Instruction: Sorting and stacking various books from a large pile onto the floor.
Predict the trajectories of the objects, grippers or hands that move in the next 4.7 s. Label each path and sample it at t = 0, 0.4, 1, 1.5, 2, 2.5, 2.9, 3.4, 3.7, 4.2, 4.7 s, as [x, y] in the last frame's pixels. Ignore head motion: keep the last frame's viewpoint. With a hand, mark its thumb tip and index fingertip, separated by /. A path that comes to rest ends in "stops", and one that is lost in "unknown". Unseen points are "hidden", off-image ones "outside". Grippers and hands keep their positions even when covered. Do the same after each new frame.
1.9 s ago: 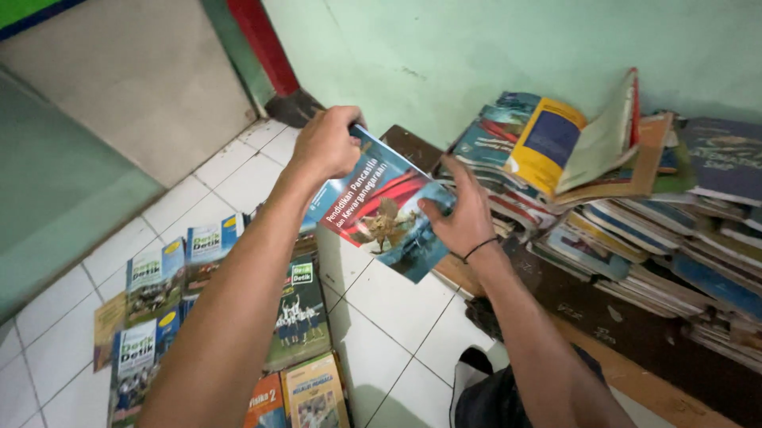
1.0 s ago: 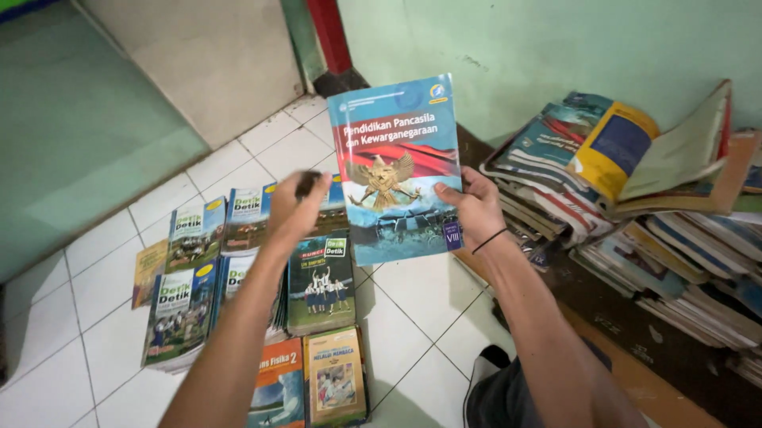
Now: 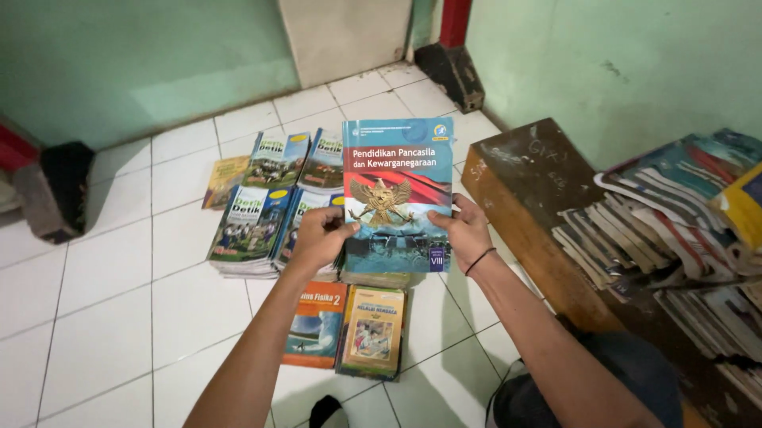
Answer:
teal Pendidikan Pancasila textbook: [398, 195] [363, 219] [316, 256] [307, 291] [310, 324] [313, 314] [314, 312] [313, 311] [310, 311] [317, 296] [317, 296]
left hand: [359, 228]/[349, 233] [327, 250]/[321, 253] [289, 283]/[285, 282] [279, 313]/[278, 308] [280, 335]/[278, 334] [286, 328]/[285, 327] [285, 328]/[283, 327] [290, 333]/[287, 329] [291, 324]/[285, 324] [278, 298]/[268, 299] [304, 237]/[296, 230]
right hand: [424, 215]/[434, 198] [389, 237]/[395, 220] [335, 271]/[343, 258] [323, 304]/[330, 294] [322, 340]/[328, 335] [327, 332]/[333, 329] [328, 330]/[333, 327] [322, 333]/[337, 315] [338, 318]/[336, 313] [436, 265]/[435, 244] [475, 193]/[477, 182]

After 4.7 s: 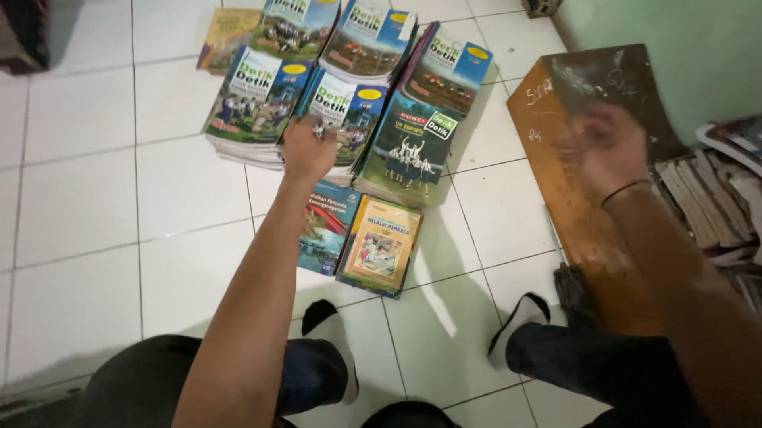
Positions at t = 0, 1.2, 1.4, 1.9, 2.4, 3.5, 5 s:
teal Pendidikan Pancasila textbook: hidden outside outside outside outside outside [684, 139]
left hand: [330, 133]/[321, 122] [751, 107]/[748, 80] outside outside outside outside outside
right hand: [585, 122]/[589, 106] outside outside outside outside outside outside

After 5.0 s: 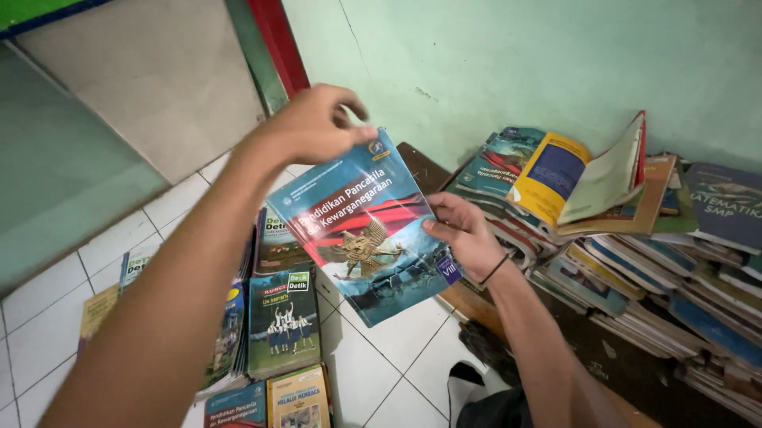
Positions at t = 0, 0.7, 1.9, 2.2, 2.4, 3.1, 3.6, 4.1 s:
teal Pendidikan Pancasila textbook: [366, 228] [319, 232] [229, 300] [227, 314] [224, 329] [231, 379] [238, 422] [252, 423]
left hand: [370, 134]/[364, 125] [276, 274]/[269, 262] [189, 361]/[182, 358] [179, 372]/[175, 365] [175, 383]/[171, 379] [178, 427]/[180, 416] outside outside
right hand: [420, 228]/[420, 204] [360, 236]/[359, 214] [260, 291]/[255, 273] [254, 311]/[254, 293] [254, 327]/[255, 310] [259, 374]/[260, 360] [262, 418]/[268, 407] [265, 427]/[272, 415]

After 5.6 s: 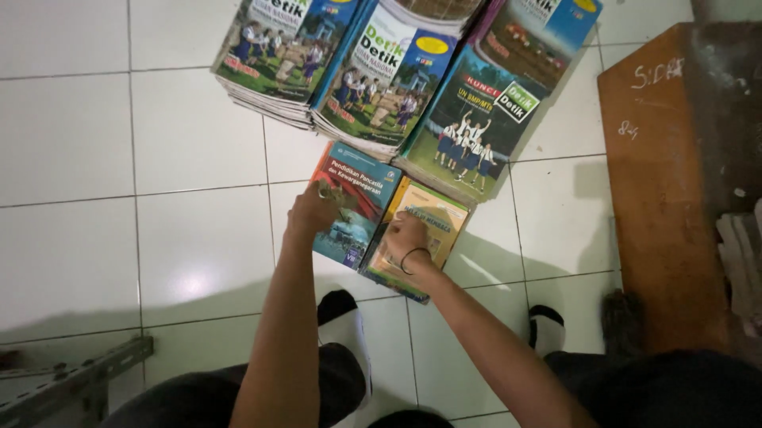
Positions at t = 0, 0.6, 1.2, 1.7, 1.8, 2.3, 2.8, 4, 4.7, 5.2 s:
teal Pendidikan Pancasila textbook: [354, 204] [356, 226] stops
left hand: [335, 201]/[322, 185] [434, 175]/[416, 124] outside outside outside outside outside outside outside outside
right hand: [393, 226]/[393, 218] [486, 154]/[484, 140] outside outside outside outside outside outside outside outside

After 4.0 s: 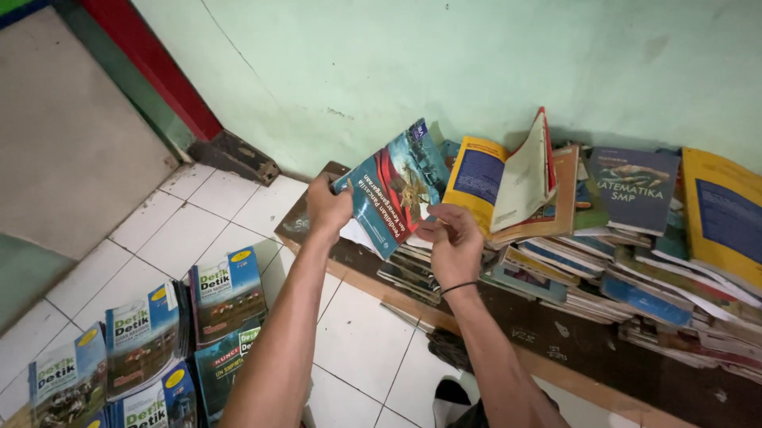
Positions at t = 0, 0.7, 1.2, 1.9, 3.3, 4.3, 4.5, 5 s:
teal Pendidikan Pancasila textbook: [393, 188] [352, 262] [336, 312] [286, 303] outside outside outside outside
left hand: [353, 192]/[350, 186] [318, 212]/[325, 201] [306, 249]/[315, 235] [263, 334]/[261, 331] outside outside outside outside
right hand: [440, 229]/[431, 209] [396, 232]/[410, 198] [371, 273]/[366, 266] [332, 283]/[331, 278] outside/[226, 424] outside outside outside

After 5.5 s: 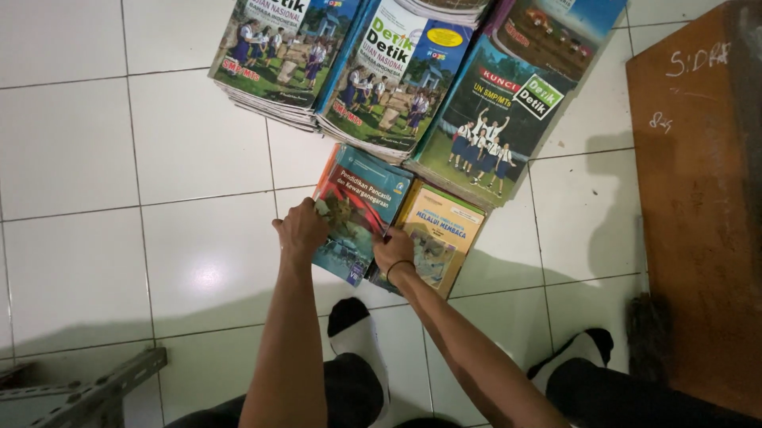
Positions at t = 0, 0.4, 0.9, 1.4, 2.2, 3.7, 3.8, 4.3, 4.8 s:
Detik Detik book with purple back cover: outside outside outside outside outside outside outside [696, 101] [484, 150]
left hand: [322, 221]/[315, 212] [328, 220]/[316, 207] [348, 194]/[329, 171] [489, 175]/[473, 131] [741, 230]/[741, 185] [720, 235]/[723, 212] [731, 240]/[718, 215] outside [543, 247]/[539, 223]
right hand: [375, 232]/[377, 246] [379, 224]/[384, 238] [413, 221]/[416, 211] [636, 203]/[648, 180] outside outside outside outside [635, 263]/[606, 284]

